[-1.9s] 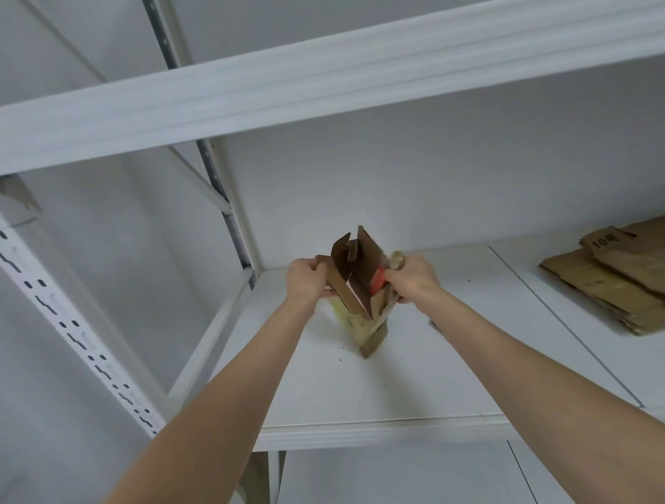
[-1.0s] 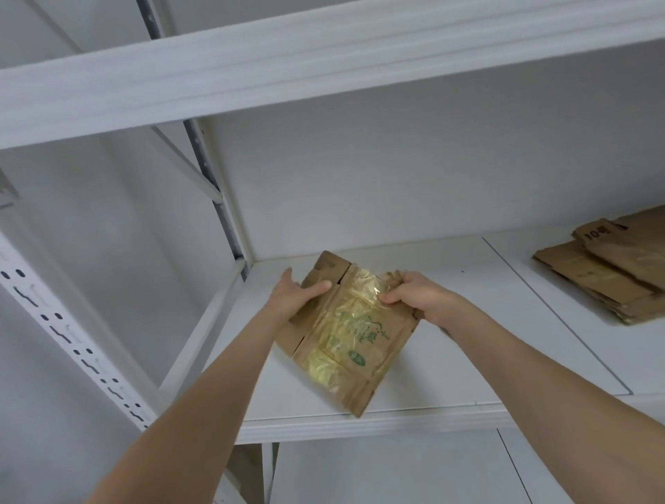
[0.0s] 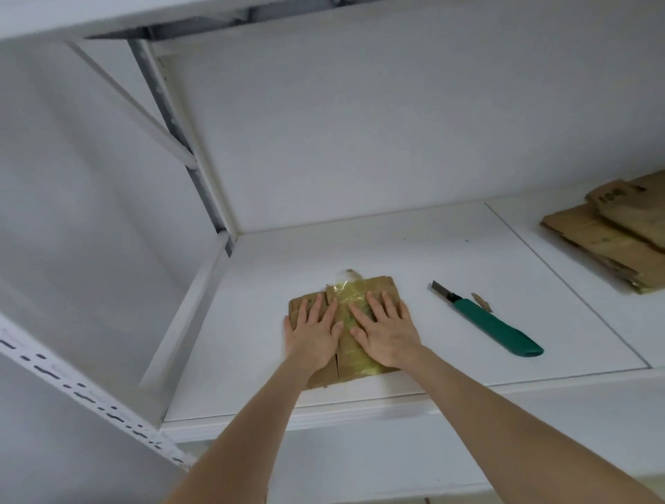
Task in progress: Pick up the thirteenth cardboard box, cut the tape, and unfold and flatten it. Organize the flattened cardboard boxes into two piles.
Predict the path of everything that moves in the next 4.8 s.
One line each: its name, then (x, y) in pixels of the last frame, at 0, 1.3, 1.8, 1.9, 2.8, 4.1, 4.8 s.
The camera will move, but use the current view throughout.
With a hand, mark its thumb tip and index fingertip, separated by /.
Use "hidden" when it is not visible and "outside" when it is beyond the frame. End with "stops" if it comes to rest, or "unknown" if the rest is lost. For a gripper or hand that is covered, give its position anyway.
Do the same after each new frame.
small cardboard box with green print: (343, 330) (355, 328) (352, 322) (352, 320) (501, 274) outside outside
green utility knife: (490, 321) (466, 314) (439, 319) (441, 324) stops
stack of small flattened boxes: (613, 229) (613, 229) (613, 229) (613, 229) (613, 229) (613, 229) (614, 245)
left hand: (339, 318)/(333, 296) (380, 320)/(364, 301) (367, 311)/(355, 289) (356, 307)/(336, 282) (457, 254)/(417, 253) outside/(637, 203) (659, 209)/(622, 222)
right hand: (351, 326)/(351, 300) (462, 307)/(451, 293) (433, 293)/(440, 304) (434, 299)/(439, 300) (550, 265)/(559, 261) outside outside

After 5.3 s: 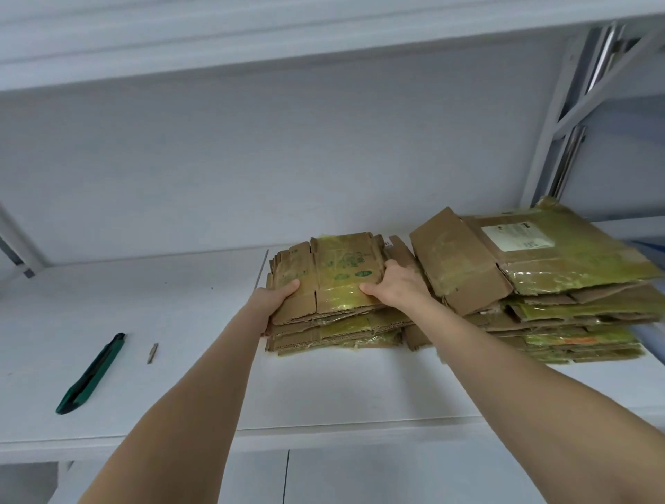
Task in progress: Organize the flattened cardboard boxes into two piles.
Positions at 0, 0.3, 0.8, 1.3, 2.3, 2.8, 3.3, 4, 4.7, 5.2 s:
small cardboard box with green print: (327, 276) (327, 271) (289, 287) (291, 271) (261, 294) (228, 285) (129, 319) (120, 319) (124, 332) (124, 332)
stack of small flattened boxes: (335, 301) (334, 298) (298, 308) (308, 294) (282, 309) (253, 299) (168, 332) (164, 338) stops
flattened box with black logo: hidden hidden hidden (397, 293) (397, 293) (397, 293) (397, 293) (397, 293) (370, 297) (365, 269)
left hand: (300, 279)/(283, 299) (300, 277)/(272, 283) (256, 301)/(243, 308) (259, 282)/(245, 285) (230, 300)/(217, 319) (198, 297)/(186, 309) (106, 330)/(105, 335) (146, 310)/(146, 282) (238, 288)/(241, 268) (280, 272)/(256, 257)
right hand: (358, 284)/(388, 267) (360, 277)/(384, 273) (343, 284)/(365, 273) (350, 259)/(385, 257) (328, 282)/(370, 288) (286, 279)/(335, 271) (186, 322)/(247, 313) (188, 317)/(224, 295) (336, 317)/(376, 321) (335, 288)/(337, 287)

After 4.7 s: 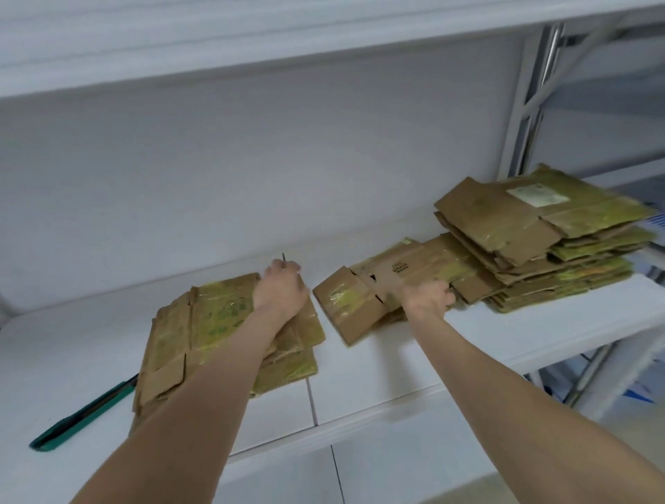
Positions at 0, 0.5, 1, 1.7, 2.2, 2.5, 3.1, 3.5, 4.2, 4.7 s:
flattened box with black logo: (390, 281) (384, 254) (314, 215) (225, 274) (238, 307) (221, 312) (219, 326) stops
small torn flattened box with yellow tape: (412, 293) (412, 293) (412, 293) (412, 293) (412, 293) (412, 293) (399, 285) (358, 245) (207, 313) (210, 309)
left hand: (301, 283)/(294, 264) (339, 260)/(306, 252) (278, 209)/(291, 245) (153, 279)/(136, 285) (208, 329)/(195, 309) (272, 272)/(261, 253) (371, 288)/(369, 289) (317, 245)/(317, 241) (173, 316)/(147, 319) (100, 400)/(112, 396)
right hand: (403, 291)/(437, 288) (396, 265)/(397, 264) (328, 229)/(333, 227) (269, 275)/(284, 262) (284, 300)/(304, 288) (321, 276)/(330, 262) (397, 296)/(399, 291) (377, 255)/(406, 251) (243, 301)/(279, 285) (241, 296)/(284, 285)

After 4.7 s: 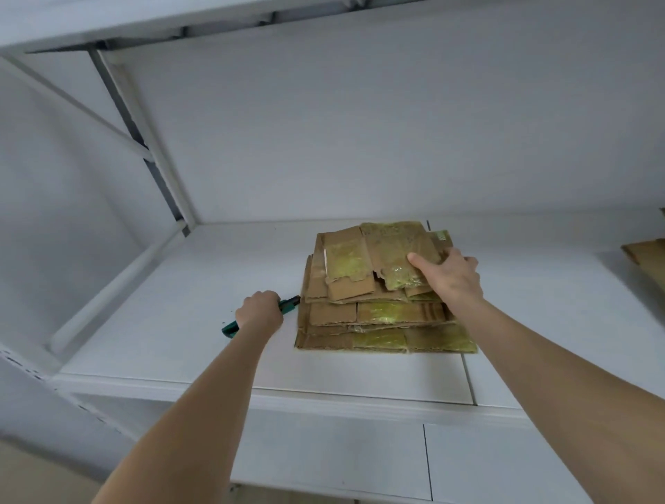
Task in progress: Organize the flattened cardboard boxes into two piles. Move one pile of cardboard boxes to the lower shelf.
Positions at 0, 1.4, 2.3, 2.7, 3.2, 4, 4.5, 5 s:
green utility knife: (261, 316) (246, 308) stops
stack of small flattened boxes: (379, 301) (386, 305) (471, 297) (545, 338) outside outside outside hidden
flattened box with black logo: (374, 286) (385, 274) (473, 275) (550, 312) outside outside hidden hidden
small torn flattened box with yellow tape: (376, 258) (391, 282) (468, 288) (542, 328) outside outside outside hidden
left hand: (269, 310)/(275, 309) (337, 275)/(320, 300) (419, 278)/(383, 281) (481, 317)/(434, 306) outside/(629, 381) outside unknown
right hand: (408, 253)/(446, 253) (435, 285)/(442, 298) (540, 306)/(550, 294) (647, 374)/outside outside unknown

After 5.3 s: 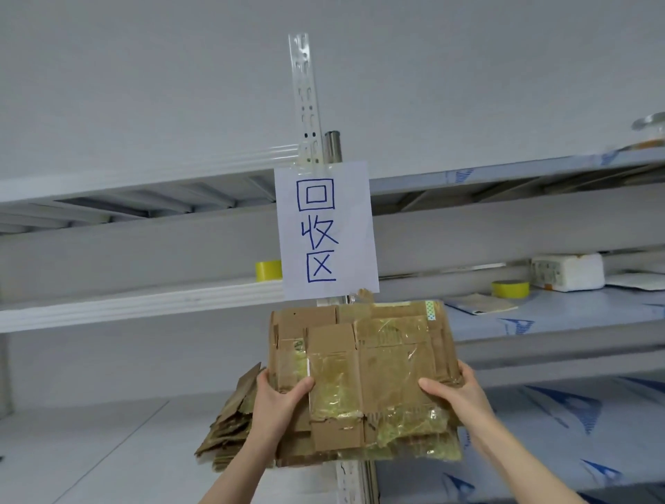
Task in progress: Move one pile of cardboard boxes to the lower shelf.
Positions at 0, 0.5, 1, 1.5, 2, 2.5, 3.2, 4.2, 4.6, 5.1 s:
stack of small flattened boxes: (364, 381) (403, 364) (488, 398) (545, 451) (565, 425) (658, 412) outside outside outside outside
flattened box with black logo: (361, 358) (397, 343) (475, 378) (530, 431) (553, 409) (641, 398) outside outside outside outside
small torn flattened box with yellow tape: (374, 382) (412, 363) (497, 396) (554, 449) (570, 419) (660, 403) outside outside outside outside
left hand: (314, 377)/(279, 369) (367, 358)/(323, 352) (478, 395)/(424, 393) (537, 437)/(496, 440) (552, 398)/(521, 412) outside/(618, 390) outside/(664, 389) outside outside outside
right hand: (416, 383)/(443, 360) (466, 365)/(482, 347) (572, 394)/(573, 376) (622, 441)/(620, 429) (628, 407)/(634, 403) outside outside outside outside outside

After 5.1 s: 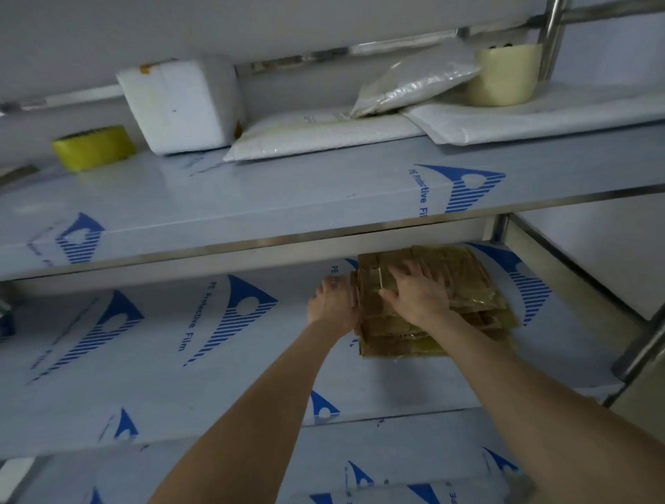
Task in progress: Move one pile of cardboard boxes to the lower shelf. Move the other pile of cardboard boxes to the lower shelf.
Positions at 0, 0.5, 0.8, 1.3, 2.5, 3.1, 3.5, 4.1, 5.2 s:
left hand: (355, 303)/(341, 275) (185, 347)/(168, 310) outside outside outside outside outside outside outside
right hand: (380, 287)/(390, 263) (210, 337)/(221, 301) (19, 404)/(38, 354) outside outside outside outside outside outside

